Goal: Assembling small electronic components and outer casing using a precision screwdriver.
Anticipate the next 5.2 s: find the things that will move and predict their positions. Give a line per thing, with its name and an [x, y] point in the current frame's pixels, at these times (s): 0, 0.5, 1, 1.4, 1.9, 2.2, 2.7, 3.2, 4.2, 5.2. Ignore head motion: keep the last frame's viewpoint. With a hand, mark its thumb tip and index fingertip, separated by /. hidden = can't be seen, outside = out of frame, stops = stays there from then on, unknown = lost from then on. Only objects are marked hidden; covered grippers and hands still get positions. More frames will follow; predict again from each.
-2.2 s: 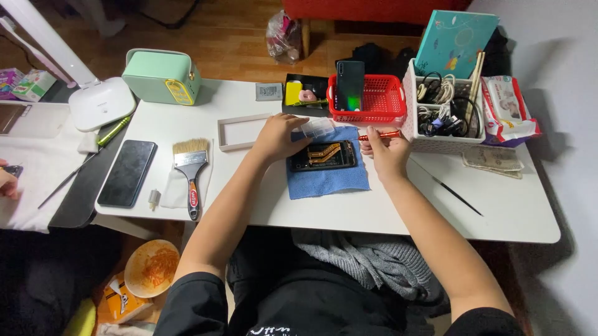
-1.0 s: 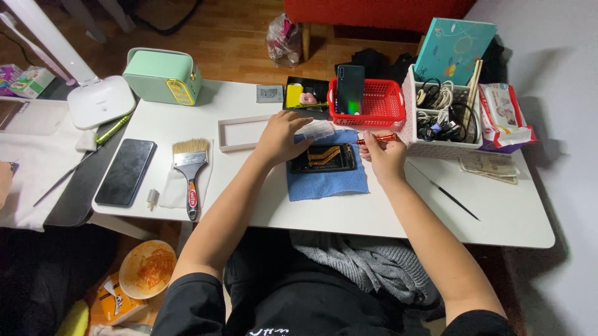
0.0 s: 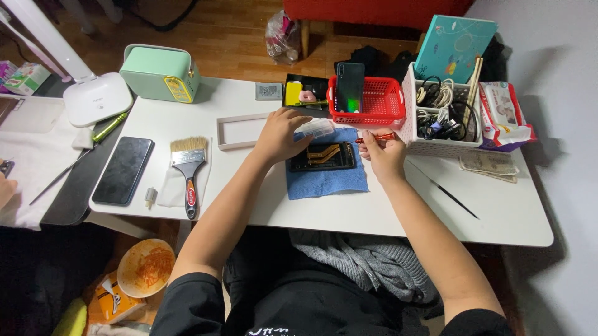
red precision screwdriver: [377, 138] [377, 137] [377, 130] [376, 129] [375, 130] [375, 130] [376, 129] [374, 130] [374, 130] [355, 123]
right hand: [365, 129]/[368, 134] [367, 128]/[369, 134] [369, 121]/[370, 132] [368, 118]/[368, 130] [366, 118]/[367, 129] [365, 119]/[367, 130] [366, 119]/[367, 129] [364, 120]/[366, 130] [364, 120]/[365, 130] [345, 123]/[357, 91]

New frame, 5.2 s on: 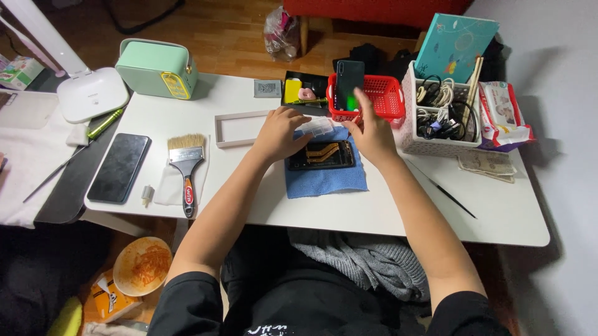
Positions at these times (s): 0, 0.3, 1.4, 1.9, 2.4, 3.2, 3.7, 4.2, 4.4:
left hand: [309, 136]/[310, 121] [308, 134]/[307, 118] [297, 129]/[301, 116] [299, 129]/[302, 117] [300, 129]/[302, 117] [299, 130]/[303, 118] [300, 131]/[303, 119] [297, 135]/[304, 122] [299, 136]/[304, 121]
right hand: [346, 122]/[358, 89] [342, 112]/[336, 97] [346, 114]/[347, 98] [349, 114]/[345, 98] [353, 108]/[353, 98] [346, 118]/[346, 95] [347, 117]/[347, 94] [342, 119]/[351, 104] [345, 117]/[358, 109]

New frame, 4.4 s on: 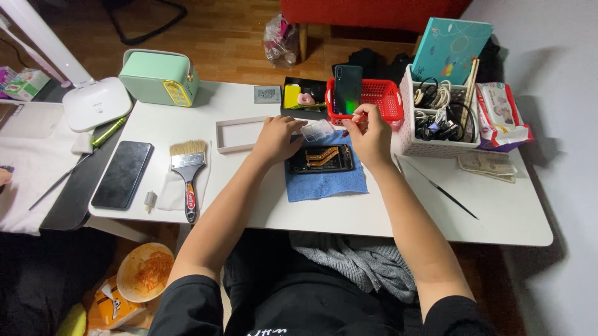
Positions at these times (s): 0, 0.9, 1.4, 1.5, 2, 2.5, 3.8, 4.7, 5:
red precision screwdriver: [354, 125] [336, 129] stops
right hand: [344, 120]/[356, 112] [328, 127]/[338, 128] [332, 124]/[343, 125] stops

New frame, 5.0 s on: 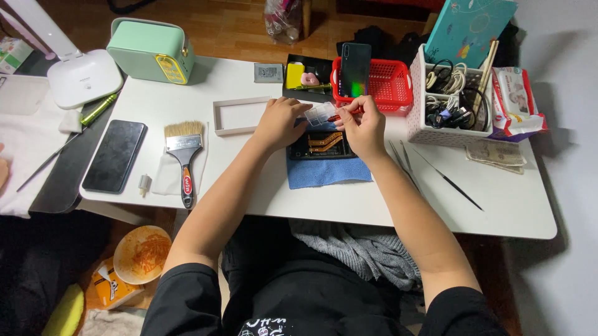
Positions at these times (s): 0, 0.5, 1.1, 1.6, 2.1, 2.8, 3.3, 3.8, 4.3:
red precision screwdriver: [344, 115] [344, 114] [342, 114] [345, 115] [347, 115] [374, 125] [387, 140] stops
right hand: [342, 107]/[350, 110] [343, 106]/[352, 109] [342, 107]/[349, 110] [344, 106]/[352, 109] [346, 106]/[354, 107] [381, 113]/[386, 108] [395, 129]/[400, 126] stops

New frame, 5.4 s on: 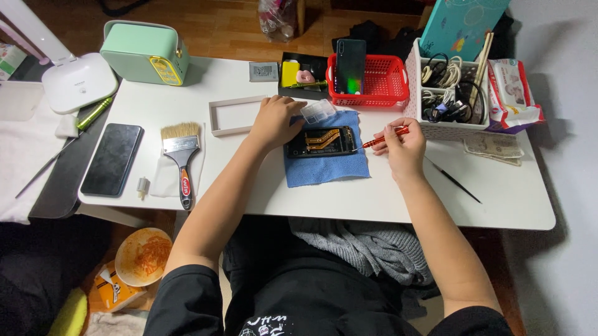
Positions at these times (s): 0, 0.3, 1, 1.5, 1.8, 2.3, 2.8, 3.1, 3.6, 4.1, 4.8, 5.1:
red precision screwdriver: [383, 138] [383, 138] [383, 138] [383, 138] [386, 137] [387, 134] [382, 135] [382, 134] [375, 136] [361, 121] [361, 131] [362, 125]
left hand: [300, 123]/[303, 106] [300, 123]/[303, 107] [343, 152]/[349, 141] [346, 160]/[351, 149] [347, 160]/[350, 148] [347, 160]/[350, 149] [308, 114]/[298, 122] [287, 97]/[282, 105] [285, 98]/[281, 104] [285, 98]/[280, 106] [288, 100]/[284, 107] [291, 103]/[286, 109]
right hand: [390, 126]/[395, 124] [390, 126]/[395, 124] [389, 125]/[393, 124] [392, 125]/[396, 123] [396, 124]/[400, 122] [397, 123]/[403, 119] [386, 127]/[398, 107] [385, 128]/[397, 106] [374, 130]/[386, 106] [351, 121]/[347, 103] [354, 127]/[352, 106] [348, 127]/[347, 107]

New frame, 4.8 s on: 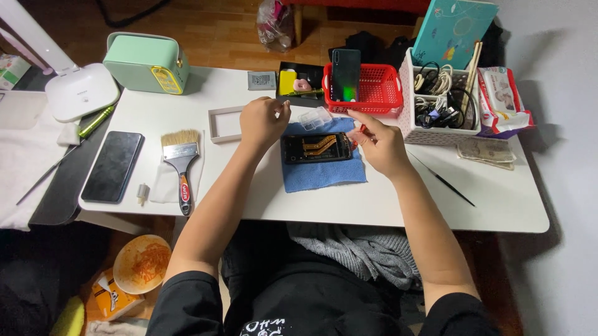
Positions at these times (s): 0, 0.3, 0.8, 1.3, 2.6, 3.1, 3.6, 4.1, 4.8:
left hand: [286, 107]/[282, 113] [289, 109]/[284, 116] [316, 132]/[306, 134] [322, 162]/[312, 134] [322, 164]/[315, 135] [356, 156]/[349, 144] [359, 153]/[350, 149] [362, 151]/[349, 145] [358, 153]/[348, 154]
right hand: [350, 132]/[348, 111] [344, 132]/[343, 112] [347, 133]/[347, 116] [355, 137]/[351, 118] [347, 134]/[348, 124] [350, 126]/[344, 117] [354, 124]/[347, 122] stops

